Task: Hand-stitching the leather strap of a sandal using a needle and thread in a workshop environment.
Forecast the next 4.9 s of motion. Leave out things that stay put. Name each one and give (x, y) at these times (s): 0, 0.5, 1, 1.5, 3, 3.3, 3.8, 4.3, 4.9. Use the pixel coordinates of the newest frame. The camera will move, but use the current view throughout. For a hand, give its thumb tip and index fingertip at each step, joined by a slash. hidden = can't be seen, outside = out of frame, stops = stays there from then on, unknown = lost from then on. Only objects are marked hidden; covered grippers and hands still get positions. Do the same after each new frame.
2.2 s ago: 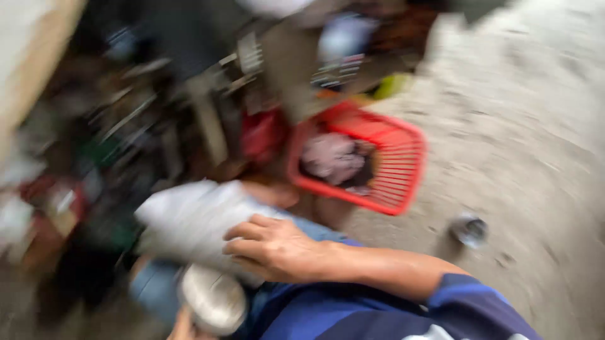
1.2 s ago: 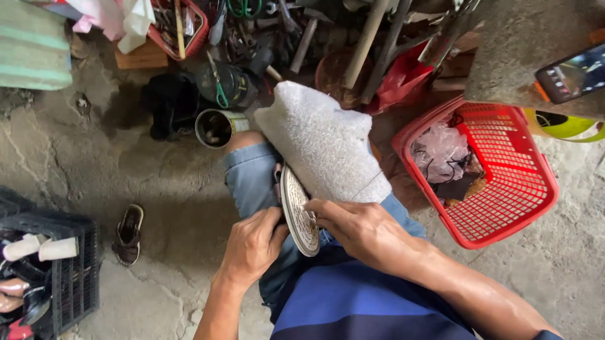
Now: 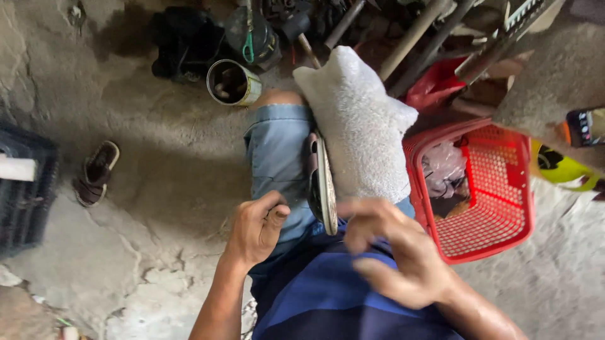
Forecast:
brown strap sandal with white sole: (321, 183) (331, 175) (320, 184) (308, 167) (333, 177) (336, 177) (336, 176) stops
stitching awl needle: hidden hidden hidden hidden (311, 215) (328, 215) (329, 219) (331, 210) (323, 210)
thin stitching thread: hidden (314, 200) (306, 210) hidden hidden hidden hidden hidden hidden
left hand: (285, 211)/(279, 223) (307, 204)/(298, 220) (276, 207)/(301, 233) (282, 220)/(300, 243) (331, 204)/(321, 211) (318, 197)/(325, 203) (325, 192)/(332, 185) (327, 186)/(330, 184) (332, 196)/(330, 197)
right hand: (359, 262)/(355, 254) (353, 217)/(379, 183) (344, 221)/(370, 191) (311, 199)/(309, 194) (341, 215)/(350, 175) (344, 215)/(352, 175) stops

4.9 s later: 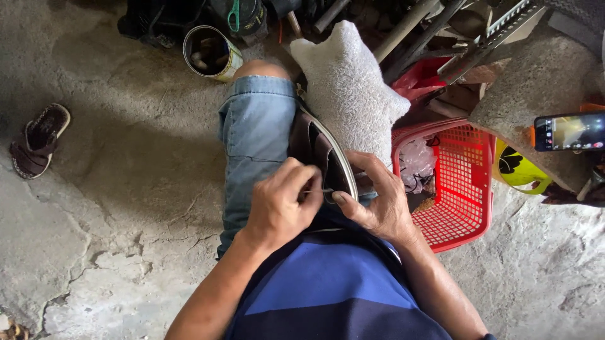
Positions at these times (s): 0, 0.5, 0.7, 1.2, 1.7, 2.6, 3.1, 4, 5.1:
brown strap sandal with white sole: (321, 154) (317, 164) (317, 164) (317, 164) (332, 161) (326, 153) (346, 160) (345, 156) (351, 154)
stitching awl needle: (310, 192) (161, 251) (170, 237) (255, 229) (330, 222) (349, 197) (360, 170) (379, 156) (387, 159)
thin stitching thread: hidden (251, 208) (256, 204) hidden hidden hidden (368, 159) (384, 147) (385, 149)
left hand: (320, 177)/(318, 178) (186, 249)/(192, 262) (196, 224)/(187, 247) (297, 200)/(305, 192) (323, 201)/(340, 193) (329, 226)/(342, 205) (341, 195)/(355, 176) (358, 178)/(373, 159) (369, 184)/(381, 165)
right hand: (335, 196)/(343, 159) (362, 190)/(344, 176) (404, 173)/(389, 168) (381, 210)/(362, 180) (354, 219)/(378, 216) (364, 200)/(358, 219) (415, 169)/(399, 202) (401, 158)/(395, 185) (404, 162)/(392, 186)

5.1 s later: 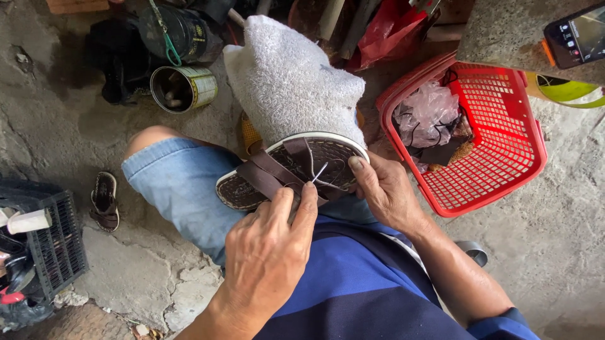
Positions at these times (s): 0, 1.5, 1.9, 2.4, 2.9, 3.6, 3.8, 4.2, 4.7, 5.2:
brown strap sandal with white sole: (291, 173) (279, 164) (261, 181) (258, 185) (256, 193) (240, 202) (251, 202) (251, 202) (280, 183) (286, 178)
stitching awl needle: (317, 176) hidden hidden hidden hidden (202, 234) (209, 231) (225, 224) (249, 214) (272, 209)
thin stitching thread: (312, 165) hidden hidden hidden hidden hidden hidden (232, 214) (277, 193) (287, 188)
left hand: (303, 210)/(310, 186) (278, 195)/(287, 170) (253, 199)/(264, 189) (241, 206)/(247, 205) (253, 206)/(246, 206) (226, 225)/(205, 240) (229, 222)/(233, 234) (203, 230)/(234, 242) (224, 215)/(260, 231) (283, 208)/(285, 206)
right hand: (356, 160)/(357, 184) (305, 188)/(309, 181) (275, 225)/(283, 193) (281, 197)/(280, 190) (282, 199)/(272, 189) (276, 220)/(262, 217) (285, 232)/(279, 242) (263, 250)/(239, 193) (306, 218)/(294, 165) (313, 208)/(306, 157)

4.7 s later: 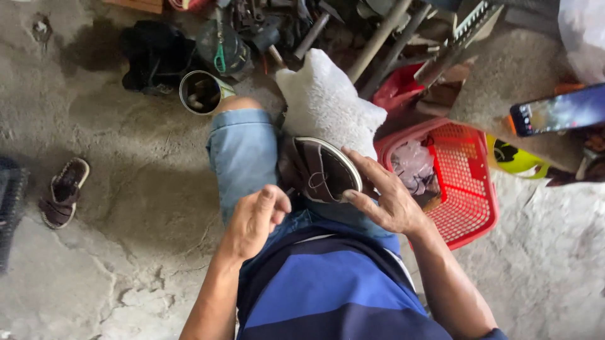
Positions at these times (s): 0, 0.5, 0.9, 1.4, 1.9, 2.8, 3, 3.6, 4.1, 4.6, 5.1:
stitching awl needle: (286, 193) (310, 190) (304, 194) (320, 159) (332, 185) (327, 214) (335, 203) (329, 185) (313, 199) (167, 267) (331, 199)
thin stitching thread: (317, 178) (329, 174) (332, 176) (339, 171) (337, 165) (334, 170) (339, 168) (334, 166) (342, 172) (300, 196) (330, 177)
left hand: (268, 186)/(288, 214) (320, 191)/(321, 190) (324, 196)/(317, 178) (326, 157)/(325, 158) (318, 167)/(337, 166) (325, 187)/(330, 182) (325, 175)/(332, 164) (323, 159)/(327, 156) (338, 201)/(332, 208) (191, 255)/(196, 265) (322, 190)/(326, 184)
right hand: (345, 198)/(345, 150) (351, 192)/(349, 150) (351, 190)/(348, 148) (350, 192)/(348, 152) (350, 193)/(349, 152) (353, 182)/(352, 150) (354, 182)/(354, 151) (354, 180)/(353, 149) (353, 181)/(351, 149) (358, 191)/(379, 192) (360, 193)/(369, 189)

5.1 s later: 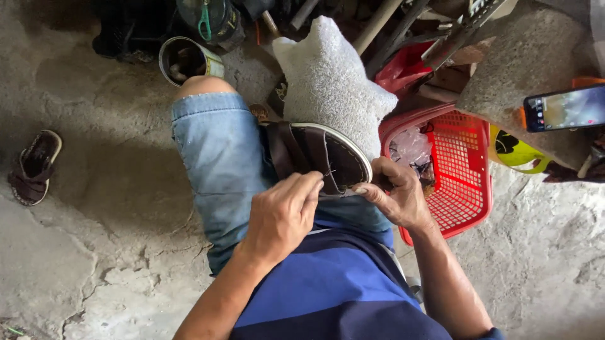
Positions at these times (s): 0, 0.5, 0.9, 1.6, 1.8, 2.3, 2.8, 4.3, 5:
brown strap sandal with white sole: (319, 159) (319, 156) (318, 158) (317, 159) (317, 158) (333, 155) (336, 154) (336, 152) (328, 145)
stitching awl needle: (327, 196) (322, 207) (326, 208) (329, 202) (332, 198) (346, 171) (355, 159) (355, 156) hidden
thin stitching thread: (328, 174) (377, 161) hidden hidden hidden (357, 135) (357, 135) (357, 135) hidden
left hand: (317, 186)/(323, 179) (323, 190)/(339, 178) (321, 190)/(335, 181) (321, 187)/(335, 183) (321, 188)/(335, 183) (322, 203)/(338, 179) (333, 194)/(349, 166) (330, 189)/(353, 165) (318, 176)/(343, 153)
right hand: (358, 189)/(368, 183) (402, 147)/(410, 160) (366, 209)/(372, 154) (357, 192)/(371, 195) (353, 187)/(355, 190) (381, 166)/(368, 176) (380, 156)/(365, 163) (364, 172)/(369, 172) (343, 171)/(349, 156)

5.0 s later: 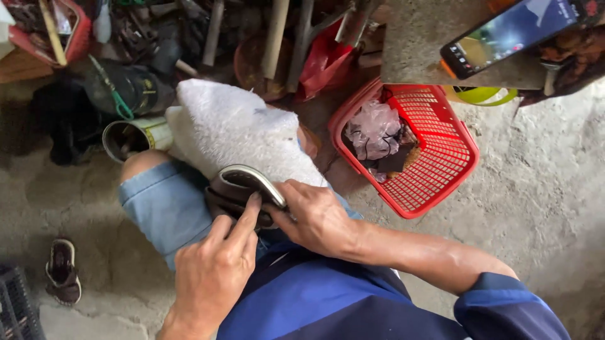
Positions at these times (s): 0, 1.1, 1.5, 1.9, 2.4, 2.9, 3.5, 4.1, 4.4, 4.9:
brown strap sandal with white sole: (244, 192) (243, 191) (221, 229) (220, 230) (235, 210) (226, 227) (231, 227) (223, 232) (207, 247) (206, 243)
left hand: (246, 224)/(257, 196) (245, 214)/(259, 193) (212, 252)/(219, 234) (213, 254)/(219, 240) (224, 235)/(241, 217) (219, 248)/(224, 230) (227, 244)/(229, 239) (220, 235)/(219, 246) (207, 239)/(206, 263) (193, 261)/(179, 281)
right hand: (269, 209)/(271, 192) (270, 205)/(280, 198) (261, 244)/(252, 224) (255, 239)/(251, 223) (251, 232)/(258, 215) (263, 247)/(256, 222) (263, 244)/(256, 242) (259, 242)/(209, 245) (240, 250)/(191, 257) (224, 275)/(169, 252)

